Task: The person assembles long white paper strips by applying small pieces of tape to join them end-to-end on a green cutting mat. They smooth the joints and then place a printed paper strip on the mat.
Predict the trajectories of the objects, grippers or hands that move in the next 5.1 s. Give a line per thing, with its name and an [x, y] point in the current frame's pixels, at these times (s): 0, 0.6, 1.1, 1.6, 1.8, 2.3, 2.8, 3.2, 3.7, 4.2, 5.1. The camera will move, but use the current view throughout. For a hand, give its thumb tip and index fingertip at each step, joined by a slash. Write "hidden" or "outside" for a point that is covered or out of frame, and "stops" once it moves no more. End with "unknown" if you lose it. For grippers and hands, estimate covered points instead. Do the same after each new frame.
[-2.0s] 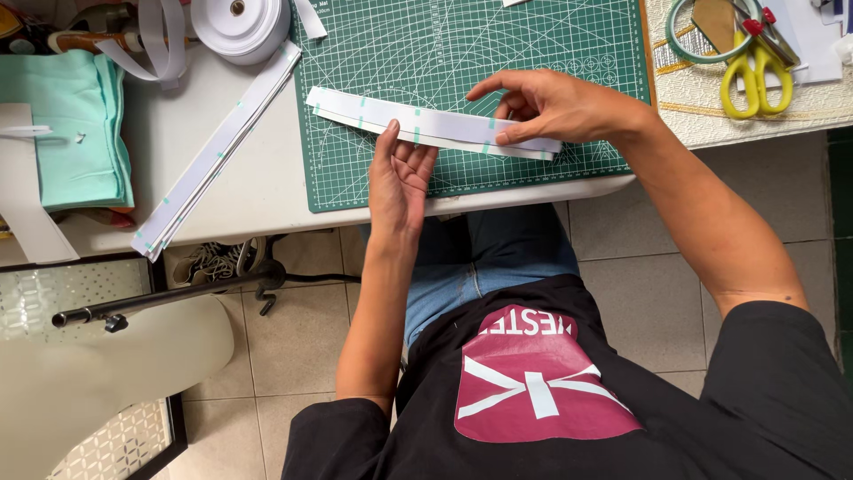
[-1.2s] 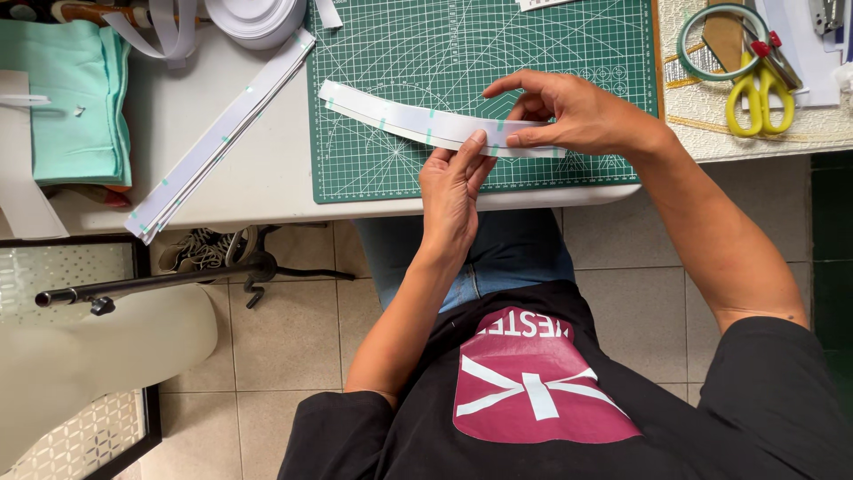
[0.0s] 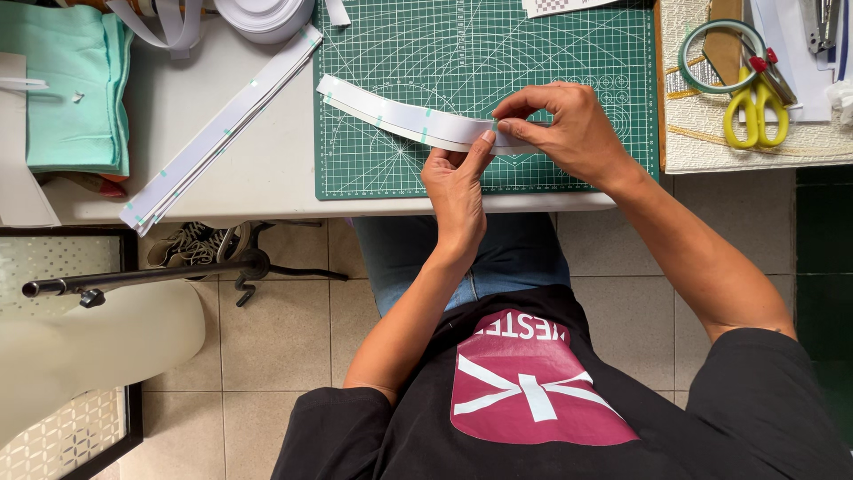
left hand: [484, 135]/[481, 128] [487, 136]/[482, 128] [488, 138]/[486, 132] [477, 135]/[476, 129] [478, 133]/[478, 128] [478, 133]/[478, 131] [463, 129]/[463, 125] [474, 125]/[484, 125] [507, 124]/[527, 127] [545, 122]/[548, 121] [545, 123]/[546, 119]
right hand: [501, 126]/[499, 115] [501, 125]/[498, 118] [498, 128]/[498, 126] [498, 126]/[496, 124] [501, 121]/[493, 114] [498, 127]/[499, 124] [539, 117]/[530, 75] [554, 132]/[551, 78] [558, 129]/[553, 79] [564, 117]/[564, 74] [565, 119]/[565, 105]

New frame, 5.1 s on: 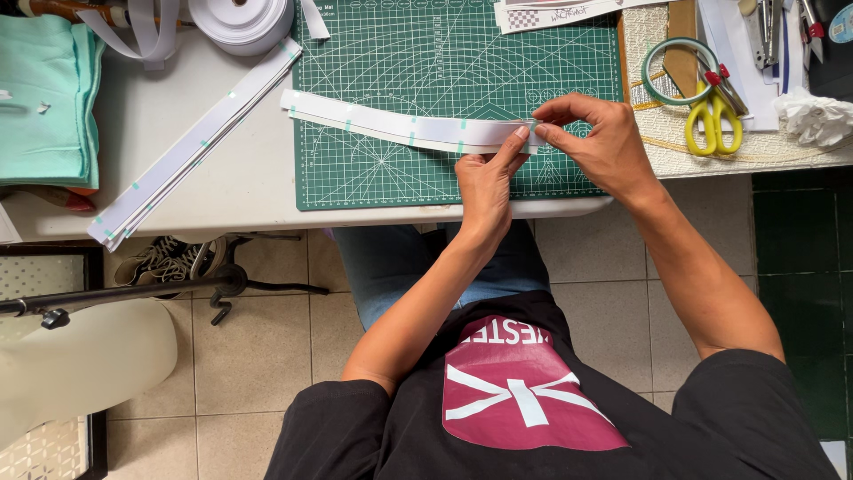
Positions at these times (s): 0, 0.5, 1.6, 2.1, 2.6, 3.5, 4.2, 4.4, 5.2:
white strip with green tape tabs: [413, 131] [414, 130] [413, 128] [415, 129] [430, 123] [438, 122] stops
left hand: [521, 133]/[522, 130] [519, 133]/[522, 129] [520, 134]/[523, 130] [510, 127]/[517, 129] [449, 156]/[452, 143] [414, 142]/[373, 99] [355, 144]/[311, 112] [355, 143]/[308, 108] [359, 141]/[325, 110]
right hand: [539, 130]/[539, 117] [538, 130]/[534, 120] [534, 124]/[532, 127] [540, 116]/[532, 114] [585, 106]/[601, 83] [517, 171]/[527, 131] [509, 177]/[525, 131] [509, 172]/[532, 124] [571, 145]/[596, 105]

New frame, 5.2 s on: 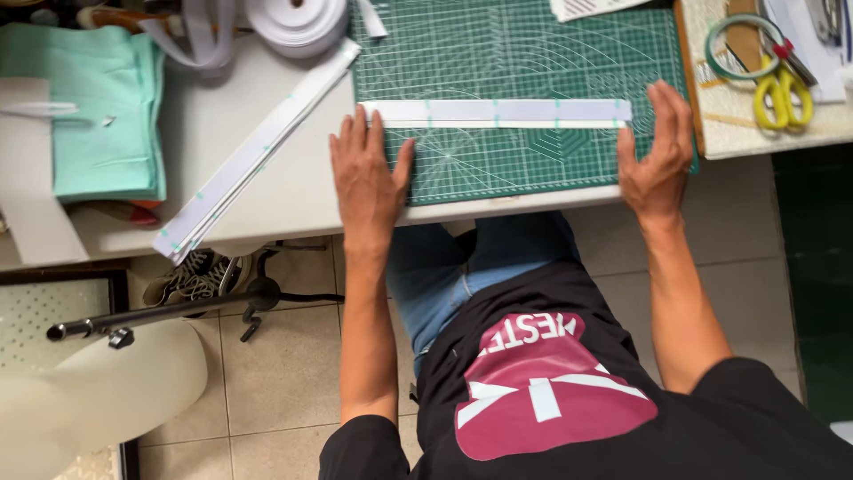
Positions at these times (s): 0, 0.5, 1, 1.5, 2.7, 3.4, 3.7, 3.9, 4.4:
left hand: [411, 139]/[373, 111] [392, 151]/[358, 123] [384, 153]/[354, 126] [562, 199]/[532, 134] [544, 145]/[523, 106] [431, 181]/[395, 135] [432, 180]/[396, 135] [432, 170]/[396, 125] [504, 82]/[500, 63]
right hand: [626, 130]/[652, 87] [610, 147]/[608, 125] [598, 153]/[600, 134] [618, 153]/[624, 131] [620, 130]/[621, 115] [626, 125]/[625, 102] [622, 119]/[625, 100] [604, 123]/[606, 104] [526, 148]/[528, 109]

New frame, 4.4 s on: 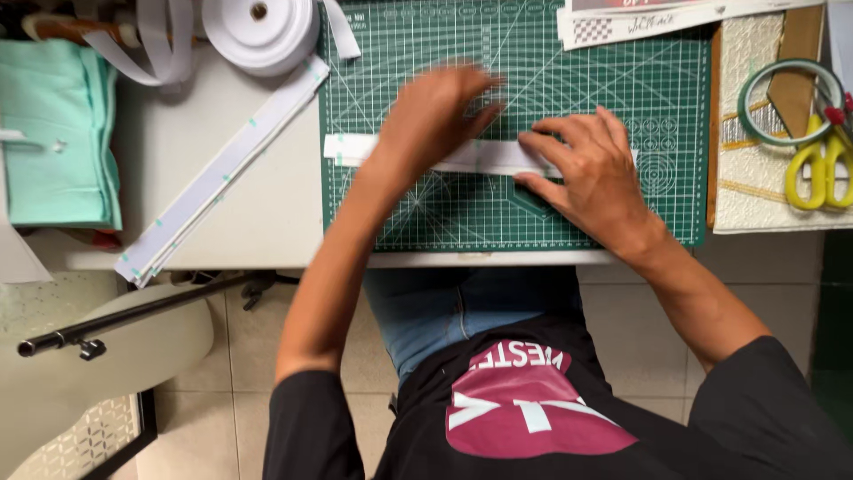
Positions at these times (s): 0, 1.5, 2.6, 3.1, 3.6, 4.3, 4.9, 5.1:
white strip with green tape tabs: [480, 156] [500, 109] [485, 106] [398, 157] [205, 179] [185, 201] [205, 183] [200, 185]
left hand: [498, 108]/[496, 85] [505, 118]/[497, 87] [361, 126]/[366, 97] [297, 183]/[290, 141] [148, 244]/[125, 230] [119, 268]/[108, 278] [246, 204]/[222, 185] [248, 199]/[211, 177]
right hand: [518, 181]/[524, 139] [533, 147]/[530, 103] [590, 88]/[588, 74] [543, 82]/[538, 58] [351, 50]/[333, 13] [340, 46]/[335, 37] [342, 107]/[329, 79] [339, 110]/[325, 78]

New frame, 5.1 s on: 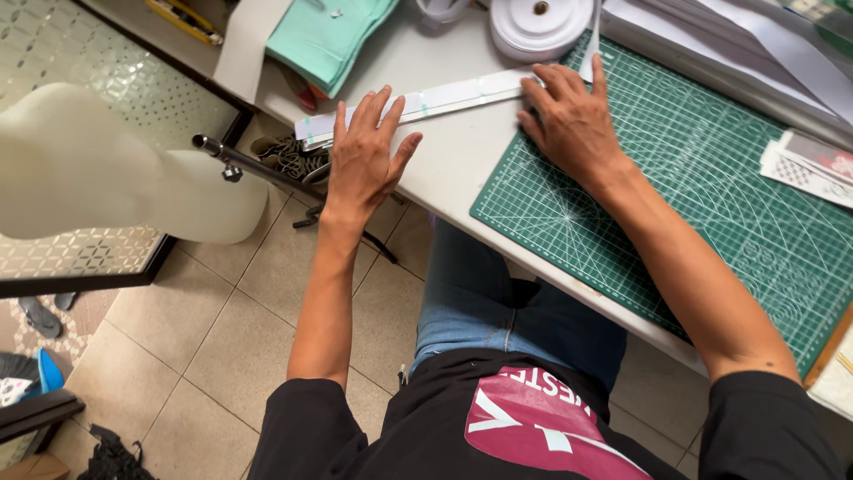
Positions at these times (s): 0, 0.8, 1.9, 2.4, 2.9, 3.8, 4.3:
gray and red printed paper strip: [821, 155] outside outside outside outside [638, 212] [659, 211]
left hand: [421, 136]/[399, 104] [424, 108]/[424, 94] [647, 106]/[654, 88] [648, 100]/[657, 83] [646, 58]/[649, 46] [644, 47]/[637, 42] [617, 262]/[630, 206]
right hand: [520, 115]/[527, 86] [841, 208]/[851, 198] outside outside outside [727, 265]/[750, 241] [713, 270]/[731, 253]

